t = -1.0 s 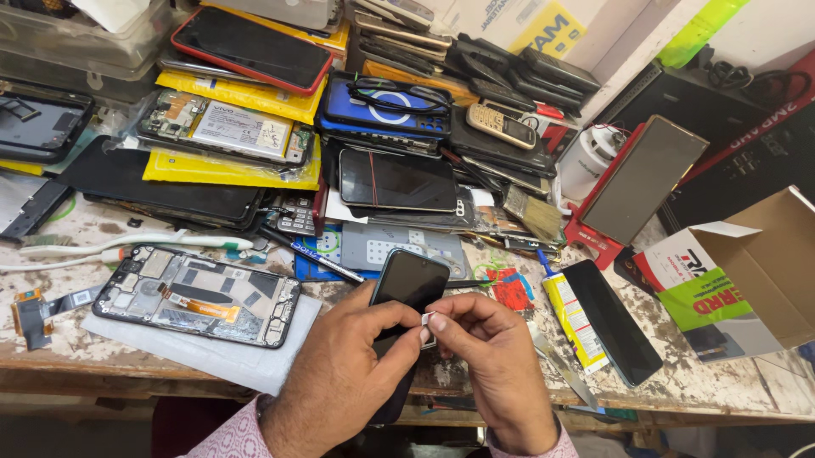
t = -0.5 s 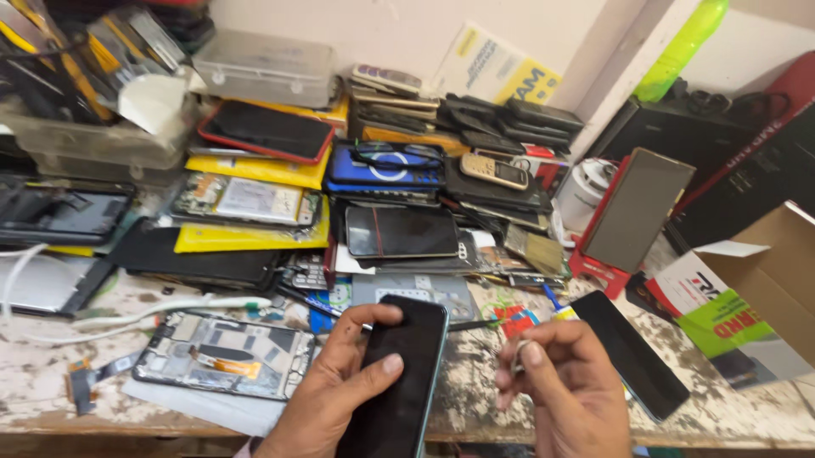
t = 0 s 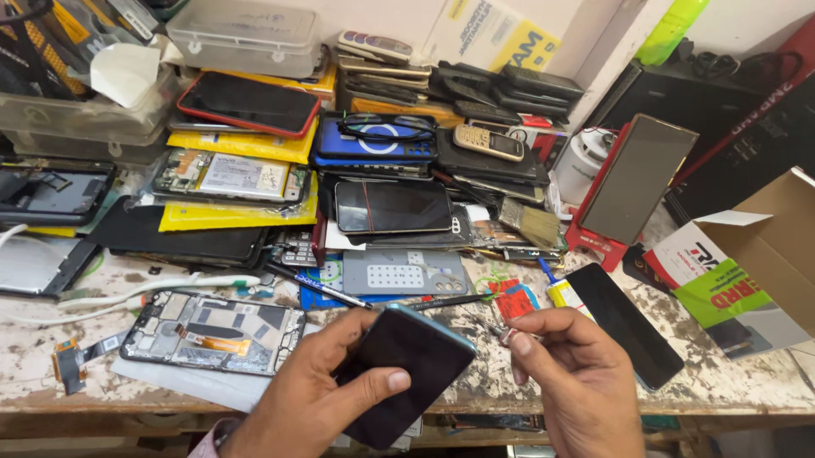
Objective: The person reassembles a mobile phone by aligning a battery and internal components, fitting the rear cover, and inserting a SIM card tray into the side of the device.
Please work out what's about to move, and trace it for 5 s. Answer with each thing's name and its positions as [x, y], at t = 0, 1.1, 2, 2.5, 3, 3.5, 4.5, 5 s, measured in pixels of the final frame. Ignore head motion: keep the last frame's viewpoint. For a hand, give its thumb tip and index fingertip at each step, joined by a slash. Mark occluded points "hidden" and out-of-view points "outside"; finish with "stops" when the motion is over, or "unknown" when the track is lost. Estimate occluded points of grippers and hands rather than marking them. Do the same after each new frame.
black smartphone with blue frame: [402, 373] [421, 367] [414, 360] [415, 363] [405, 319] [389, 320] [383, 333] [384, 331]
small SIM card tray: [502, 335] [425, 364] hidden hidden hidden hidden hidden hidden
left hand: [397, 381]/[406, 340] [380, 384]/[390, 368] [379, 381]/[390, 362] [384, 379]/[395, 360] [409, 303]/[408, 280] [382, 291]/[382, 260] [359, 310]/[367, 290] [328, 304]/[335, 280]
right hand: [521, 342]/[521, 327] [448, 375]/[445, 365] [425, 362]/[418, 344] [416, 378]/[417, 346] [434, 346]/[470, 287] [418, 336]/[442, 313] [397, 339]/[408, 315] [416, 340]/[427, 327]

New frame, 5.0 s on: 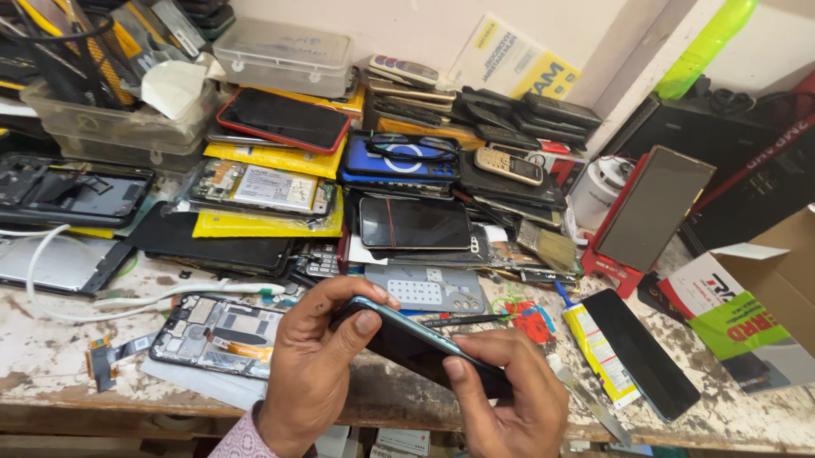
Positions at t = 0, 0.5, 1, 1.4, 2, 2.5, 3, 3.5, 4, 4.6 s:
black smartphone with blue frame: [423, 346] [421, 331] [301, 263] outside outside outside outside outside outside outside
white charging cable: [34, 261] [34, 261] [34, 261] [34, 261] outside outside outside outside outside outside
left hand: [373, 318]/[378, 295] [364, 319]/[362, 290] [241, 358]/[236, 321] outside outside outside outside outside outside outside
right hand: [452, 356]/[463, 344] [459, 347]/[466, 329] [357, 277]/[358, 259] [160, 276]/[153, 265] [102, 305]/[107, 294] [58, 216]/[53, 205] outside outside outside outside

